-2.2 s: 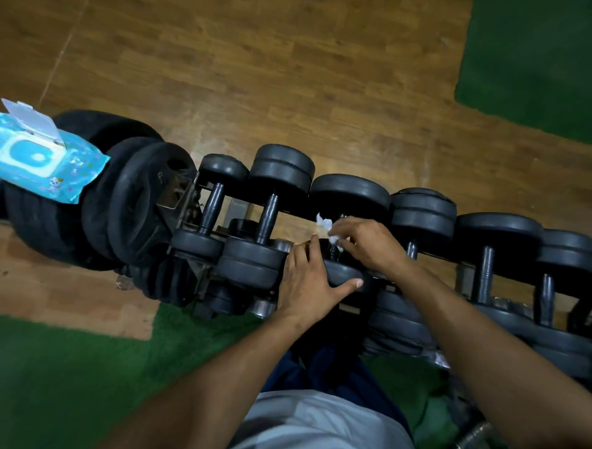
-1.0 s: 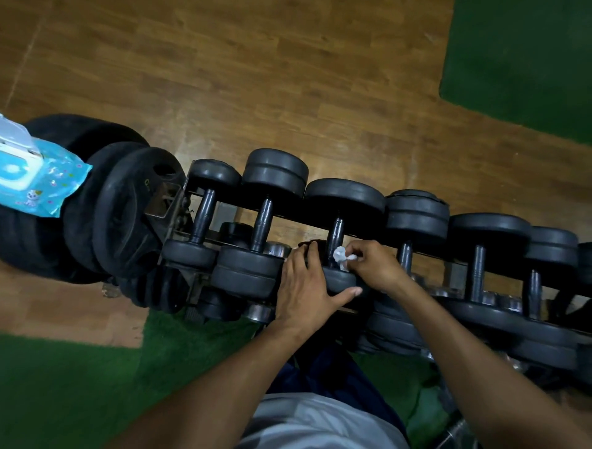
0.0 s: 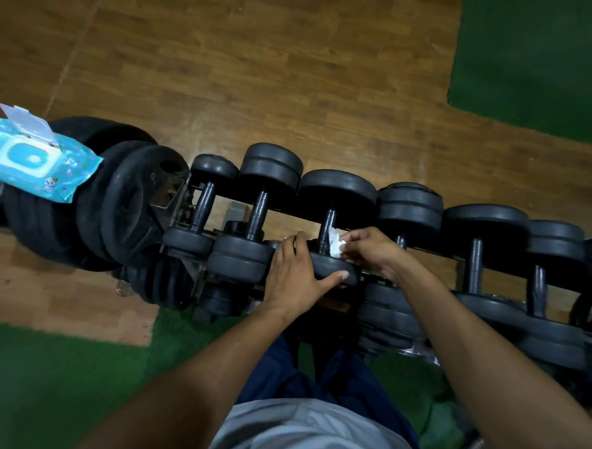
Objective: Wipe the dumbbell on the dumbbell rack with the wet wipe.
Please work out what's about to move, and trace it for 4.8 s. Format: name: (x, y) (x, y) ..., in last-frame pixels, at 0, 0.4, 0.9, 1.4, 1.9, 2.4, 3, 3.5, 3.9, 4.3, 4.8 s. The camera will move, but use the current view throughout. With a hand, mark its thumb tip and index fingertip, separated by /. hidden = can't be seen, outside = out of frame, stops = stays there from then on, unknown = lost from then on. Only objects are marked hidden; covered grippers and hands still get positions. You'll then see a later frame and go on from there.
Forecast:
crumpled white wet wipe: (336, 243) (377, 239) (392, 277) (386, 278) (397, 249) (407, 253) (404, 261) (396, 244) (408, 245) (411, 245) (404, 276)
left hand: (346, 272)/(300, 231) (381, 292)/(352, 249) (426, 317)/(379, 277) stops
right hand: (340, 248)/(338, 243) (381, 244)/(378, 238) (408, 284)/(392, 282) (401, 286)/(394, 285) (405, 264)/(393, 253) (416, 262)/(409, 251) (408, 265)/(402, 261) (411, 258)/(396, 246) (416, 252)/(408, 243) (412, 249)/(413, 245) (405, 276)/(406, 278)

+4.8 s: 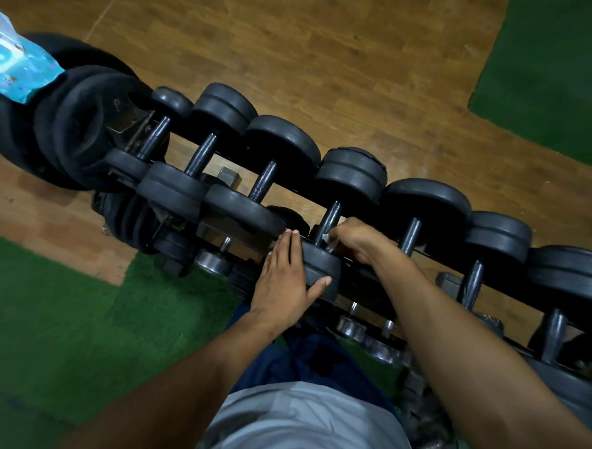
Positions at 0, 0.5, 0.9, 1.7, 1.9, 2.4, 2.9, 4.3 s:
crumpled white wet wipe: (327, 238) (327, 225) (321, 239) (325, 240) (353, 243) (396, 232) (388, 260) (421, 227)
left hand: (329, 275)/(294, 229) (328, 274)/(293, 229) (329, 275)/(293, 230) (322, 283)/(293, 228) (323, 281)/(296, 228) (393, 289)/(368, 249) (405, 289)/(370, 250) (402, 289)/(370, 248)
right hand: (328, 239)/(326, 240) (319, 222)/(330, 233) (317, 245)/(330, 244) (329, 240)/(335, 248) (354, 243)/(355, 244) (402, 242)/(396, 239) (399, 263)/(391, 258) (426, 239)/(423, 224)

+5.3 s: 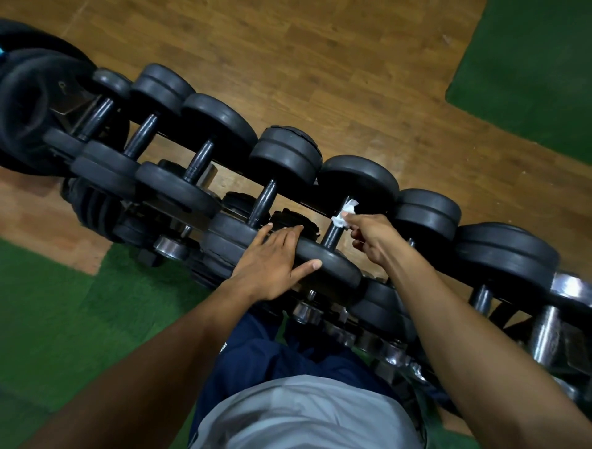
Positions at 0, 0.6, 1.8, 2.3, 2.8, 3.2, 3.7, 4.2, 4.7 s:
crumpled white wet wipe: (345, 215) (346, 226) (330, 214) (328, 212) (323, 227) (319, 241) (335, 248) (354, 252) (395, 271)
left hand: (317, 261)/(297, 225) (317, 260)/(297, 225) (316, 260)/(298, 223) (317, 260)/(296, 224) (317, 260)/(298, 224) (317, 260)/(298, 224) (317, 260)/(297, 225) (316, 260)/(297, 225) (334, 277)/(320, 235)
right hand: (341, 216)/(344, 220) (351, 229)/(348, 226) (347, 215)/(337, 197) (341, 204)/(339, 203) (317, 241)/(327, 244) (325, 241)/(321, 244) (342, 257)/(340, 255) (361, 256)/(360, 247) (405, 279)/(403, 274)

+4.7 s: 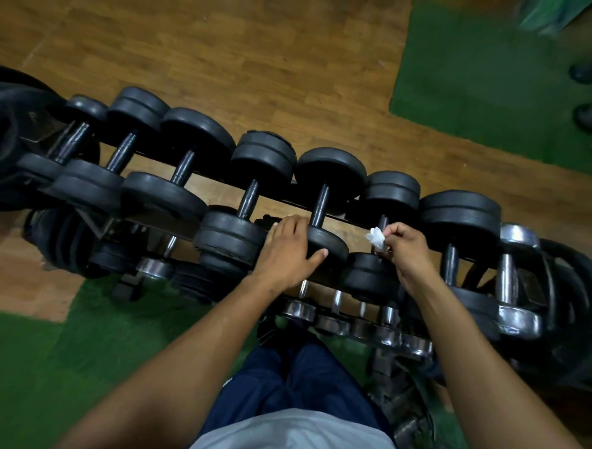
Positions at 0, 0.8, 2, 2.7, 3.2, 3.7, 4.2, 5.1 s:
crumpled white wet wipe: (376, 238) (385, 255) hidden (385, 214) (395, 223) (391, 220) (398, 225) (390, 257)
left hand: (325, 249)/(306, 217) (392, 277)/(372, 243) (397, 275)/(359, 242) stops
right hand: (385, 244)/(382, 238) (395, 254)/(385, 250) (381, 255)/(376, 255) (402, 231)/(388, 212) (399, 232)/(390, 226) (393, 231)/(389, 216) (397, 239)/(398, 232) (387, 261)/(386, 265)

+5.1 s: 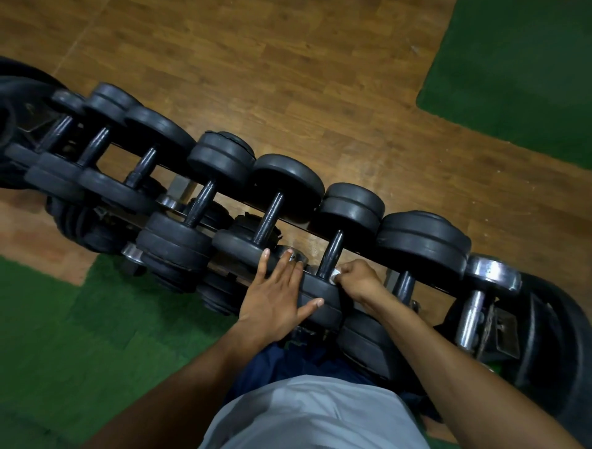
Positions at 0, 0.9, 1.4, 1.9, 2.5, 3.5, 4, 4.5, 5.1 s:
crumpled white wet wipe: (335, 276) (320, 232) (315, 251) (309, 270) (329, 275) (395, 311) (396, 288) (396, 287) (408, 281)
left hand: (322, 296)/(298, 257) (322, 297)/(298, 256) (322, 296)/(298, 256) (322, 296)/(298, 257) (323, 296)/(298, 262) (377, 346)/(361, 302) (390, 335)/(369, 298) stops
right hand: (331, 280)/(329, 284) (335, 238)/(331, 239) (317, 256)/(322, 255) (320, 273)/(312, 270) (341, 279)/(334, 277) (402, 321)/(392, 313) (398, 301)/(399, 291) (401, 298)/(391, 288) (420, 293)/(413, 269)

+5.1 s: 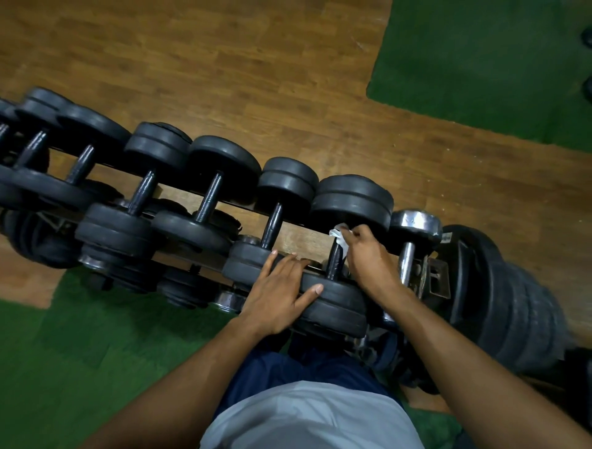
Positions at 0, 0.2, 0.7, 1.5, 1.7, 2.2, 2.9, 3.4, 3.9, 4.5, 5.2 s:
crumpled white wet wipe: (339, 238) (348, 243) (345, 256) (323, 270) (323, 271) (334, 269) hidden hidden hidden (323, 272) (348, 273)
right hand: (351, 247)/(343, 227) (355, 252)/(349, 242) (343, 260)/(347, 264) (347, 284)/(337, 279) (344, 285)/(337, 283) (344, 274)/(340, 274) (318, 269)/(325, 267) (325, 233)/(325, 236) (327, 236)/(329, 239) (326, 268)/(317, 274) (359, 273)/(353, 272)

